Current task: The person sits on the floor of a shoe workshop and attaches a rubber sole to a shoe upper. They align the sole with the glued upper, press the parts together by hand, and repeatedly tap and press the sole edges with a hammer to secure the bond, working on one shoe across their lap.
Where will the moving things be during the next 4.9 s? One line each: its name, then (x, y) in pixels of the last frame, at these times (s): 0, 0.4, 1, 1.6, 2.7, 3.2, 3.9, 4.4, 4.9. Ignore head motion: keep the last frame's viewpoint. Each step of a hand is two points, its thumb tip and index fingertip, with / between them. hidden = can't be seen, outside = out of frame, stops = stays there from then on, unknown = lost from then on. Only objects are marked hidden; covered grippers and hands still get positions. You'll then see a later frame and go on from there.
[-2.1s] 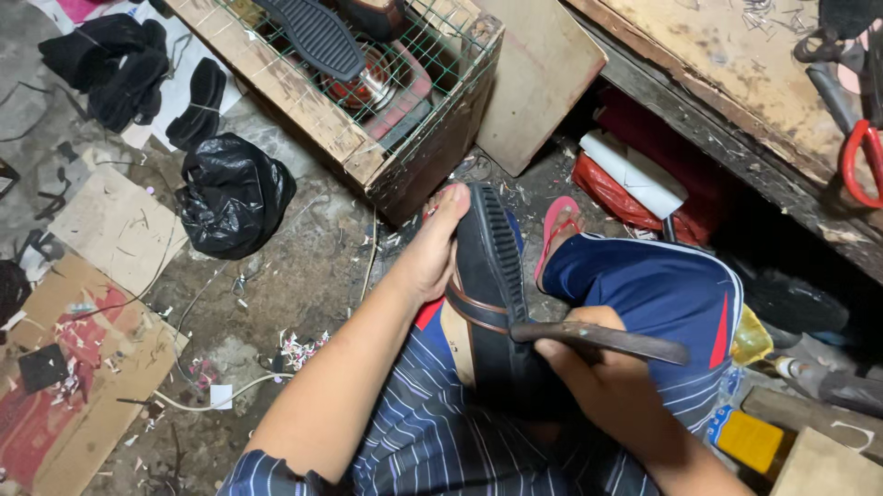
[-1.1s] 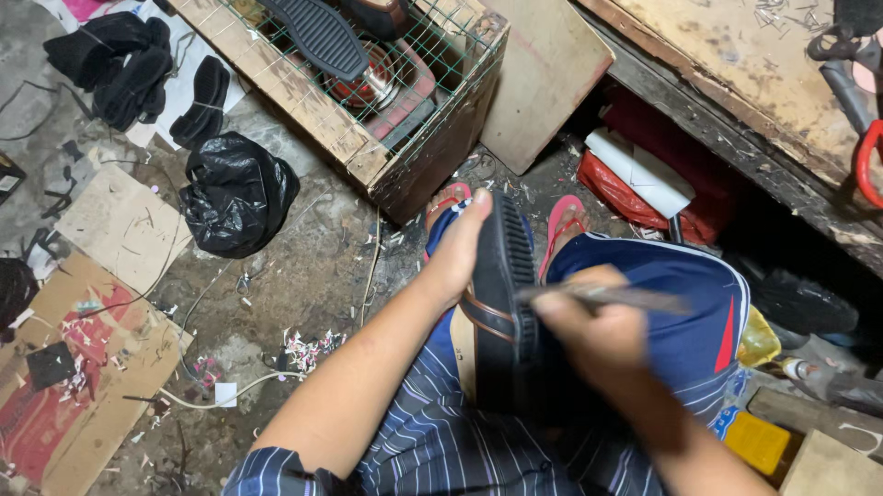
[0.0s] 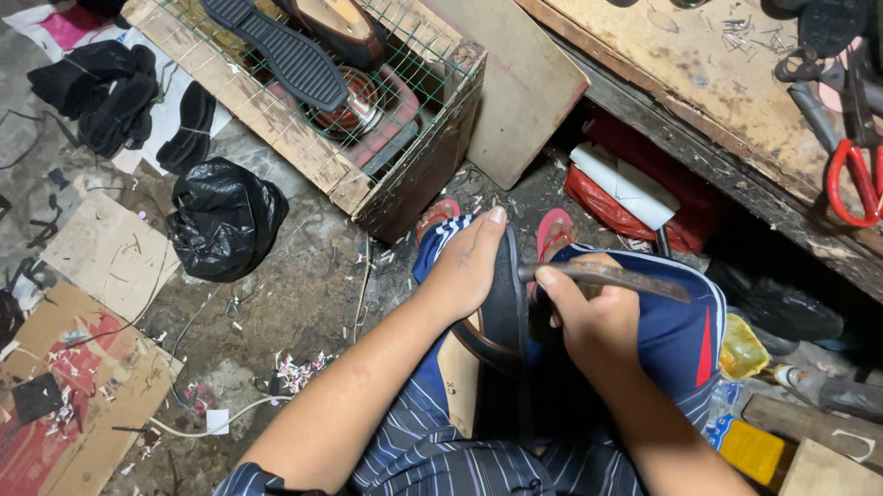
black shoe with brown strap and ribbed sole: (497, 324) (498, 326) (567, 294) (557, 358) (466, 270) (465, 267) (546, 271) (538, 276) (536, 289)
cobbler's hammer with wooden handle: (600, 276) (595, 239) (676, 339) (738, 371) (603, 380) (594, 305) (686, 344) (681, 294) (585, 225)
left hand: (493, 213)/(509, 222) (501, 216)/(512, 222) (585, 348)/(589, 221) (568, 396)/(587, 301) (466, 264)/(477, 249) (475, 280)/(463, 243) (430, 246)/(439, 186) (487, 206)/(473, 214) (490, 216)/(473, 214)
right hand: (548, 280)/(560, 286) (538, 244)/(553, 252) (636, 319)/(647, 320) (648, 367)/(668, 379) (544, 379)/(564, 374) (536, 312)/(551, 319) (606, 367)/(639, 307) (633, 317)/(632, 311) (549, 275)/(579, 264)

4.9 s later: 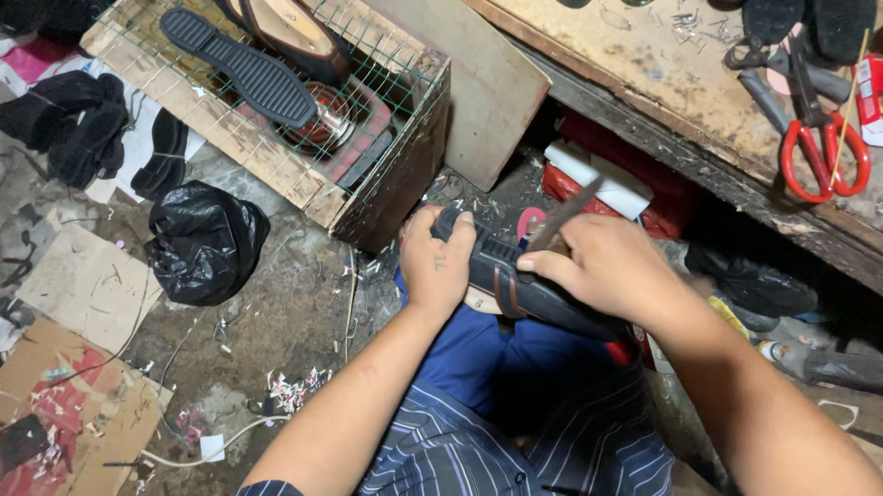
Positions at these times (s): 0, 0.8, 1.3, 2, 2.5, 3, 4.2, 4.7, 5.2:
black shoe with brown strap and ribbed sole: (517, 287) (530, 273) (533, 285) (537, 286) (551, 283) (553, 285) (539, 287) stops
cobbler's hammer with wooden handle: (559, 220) (790, 418) (543, 294) (600, 316) outside (674, 317) (594, 283) (809, 365) (555, 288)
left hand: (467, 218)/(451, 218) (462, 252)/(449, 233) (466, 269)/(453, 246) (468, 263)/(460, 238) (522, 279)/(557, 243) (520, 281)/(553, 246) (474, 268)/(453, 228) (475, 266)/(463, 238) (479, 269)/(474, 241)
right hand: (528, 272)/(557, 260) (643, 387)/(672, 329) (562, 364)/(566, 314) (606, 376)/(633, 361) (759, 443)/(762, 387) (673, 384)/(675, 386) (608, 375)/(616, 370) (588, 389)/(601, 357) (575, 360)/(586, 353)

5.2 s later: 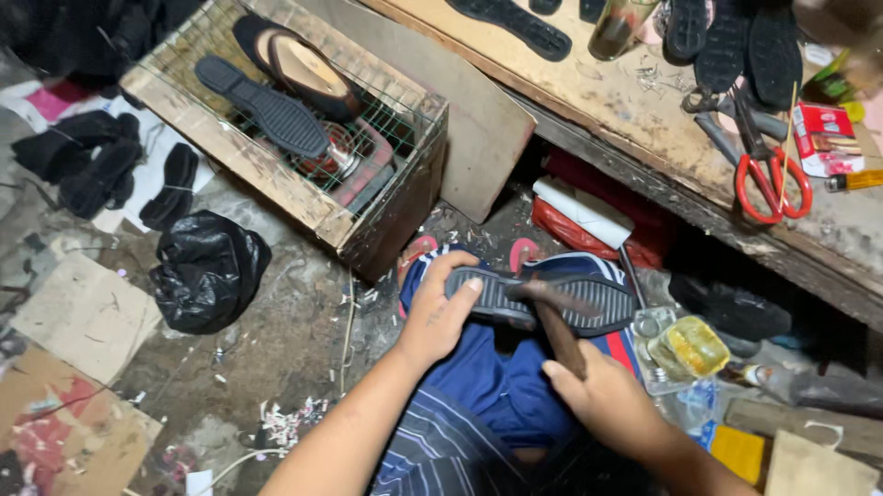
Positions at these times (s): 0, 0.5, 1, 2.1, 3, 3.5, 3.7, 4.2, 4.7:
black shoe with brown strap and ribbed sole: (535, 302) (542, 305) (534, 312) (468, 337) (466, 337) (463, 336) (463, 336) (470, 336) (474, 335)
cobbler's hammer with wooden handle: (546, 306) (533, 307) (637, 309) (526, 271) (535, 304) (564, 315) (551, 325) (567, 302) (550, 294)
left hand: (476, 287)/(471, 262) (489, 332)/(483, 274) (484, 339)/(484, 272) (483, 290)/(480, 268) (477, 286)/(471, 267) (469, 298)/(468, 274) (471, 296)/(468, 274) (478, 294)/(482, 263) (479, 292)/(484, 261)
right hand: (568, 374)/(578, 368) (558, 393)/(572, 370) (596, 389)/(588, 371) (504, 306)/(511, 295) (509, 337)/(517, 332) (516, 326)/(524, 308) (501, 326)/(511, 311) (517, 318)/(522, 306) (503, 309)/(510, 293)

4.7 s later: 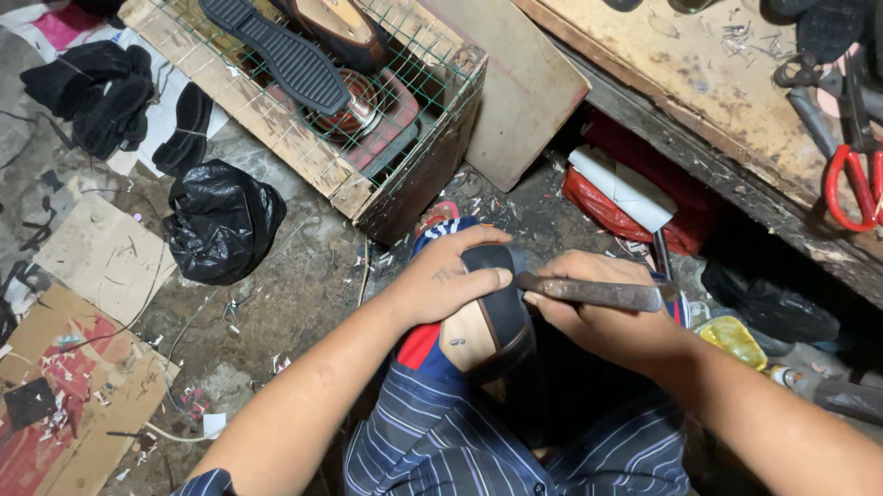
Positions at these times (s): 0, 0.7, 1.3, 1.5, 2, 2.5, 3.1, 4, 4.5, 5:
black shoe with brown strap and ribbed sole: (494, 324) (485, 312) (524, 270) (534, 285) (553, 336) (563, 368) (511, 357) (538, 281) (551, 258) (562, 255)
cobbler's hammer with wooden handle: (585, 292) (590, 291) (646, 371) (624, 401) (727, 428) (735, 426) (679, 462) (630, 398) (646, 388) (623, 392)
left hand: (504, 280)/(512, 244) (505, 279)/(506, 230) (544, 326)/(535, 218) (551, 332)/(536, 236) (553, 389)/(565, 288) (557, 417)/(586, 324) (440, 314)/(458, 292) (528, 268)/(545, 265) (537, 272)/(558, 264) (541, 276)/(561, 270)
right hand: (530, 303)/(540, 287) (533, 299)/(541, 274) (575, 326)/(606, 313) (582, 354)/(612, 345) (627, 393)/(672, 376) (638, 418)/(672, 407) (607, 438)/(648, 432) (591, 369)/(605, 374) (593, 375)/(616, 369) (577, 374)/(600, 370)

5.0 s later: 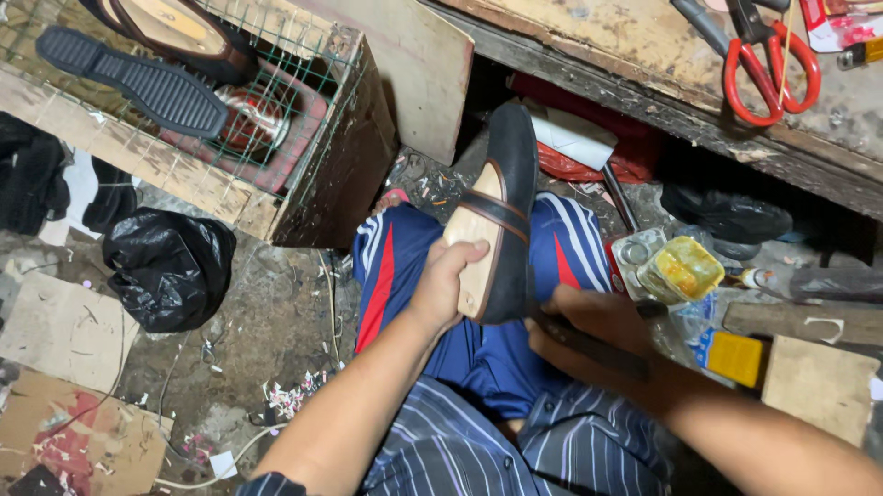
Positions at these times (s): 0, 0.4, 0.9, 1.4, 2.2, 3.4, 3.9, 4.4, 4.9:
black shoe with brown strap and ribbed sole: (497, 220) (500, 224) (498, 228) (489, 231) (430, 285) (424, 289) (418, 317) stops
cobbler's hammer with wooden handle: (582, 342) (603, 321) (605, 288) (632, 280) (554, 278) (479, 226) (522, 302) (508, 255) (454, 187)
left hand: (480, 247)/(502, 235) (481, 255)/(505, 237) (474, 258)/(501, 237) (461, 266)/(493, 234) (430, 210)/(394, 190) (406, 199)/(380, 185) (368, 201)/(399, 213) (383, 201)/(409, 219) (395, 205)/(415, 214)
right hand: (536, 335)/(557, 324) (544, 315)/(566, 312) (548, 301)/(573, 298) (563, 283)/(564, 259) (502, 307)/(507, 288) (454, 275)/(472, 262) (471, 319)/(485, 301) (453, 276)/(472, 259) (423, 207)/(437, 218)

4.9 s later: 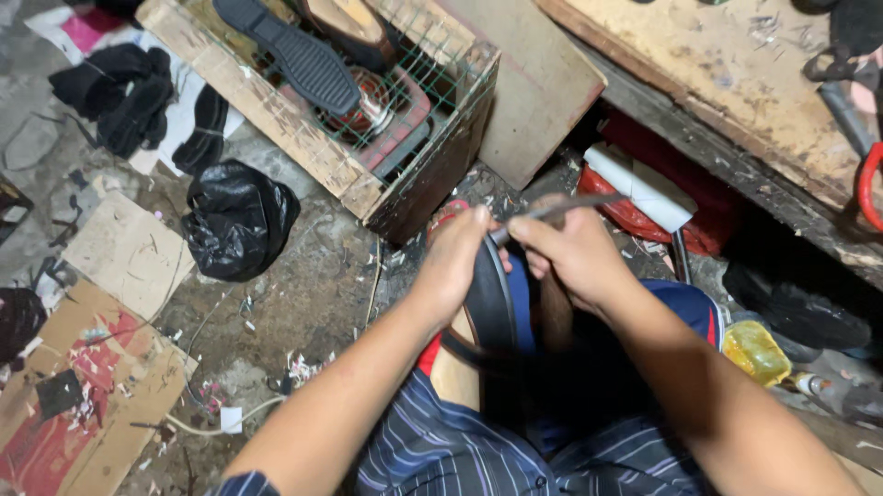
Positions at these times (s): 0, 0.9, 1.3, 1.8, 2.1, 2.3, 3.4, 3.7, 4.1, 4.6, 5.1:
black shoe with brown strap and ribbed sole: (483, 331) (568, 351) (508, 326) (565, 350) (558, 335) (538, 324) (551, 364) (557, 294) (570, 285) stops
cobbler's hammer with wooden handle: (552, 215) (756, 395) (765, 368) (763, 397) (720, 377) (693, 350) (583, 290) (698, 393) outside (598, 293) (632, 337)
left hand: (488, 217)/(501, 230) (584, 373)/(586, 309) (620, 398)/(615, 321) (588, 416)/(602, 341) (584, 408)/(603, 324) (580, 404)/(598, 321) (510, 291)/(483, 281) (492, 270)/(464, 249) (508, 275)/(493, 251) (512, 275)/(499, 250) (547, 282)/(548, 259)
right hand: (517, 226)/(525, 240) (634, 389)/(661, 384) (656, 375)/(685, 362) (681, 403)/(696, 403) (642, 392)/(663, 387) (622, 375)/(646, 367) (558, 355)/(570, 333) (639, 403)/(623, 385) (675, 440)/(656, 386) (602, 373)/(620, 365) (640, 413)/(655, 388)

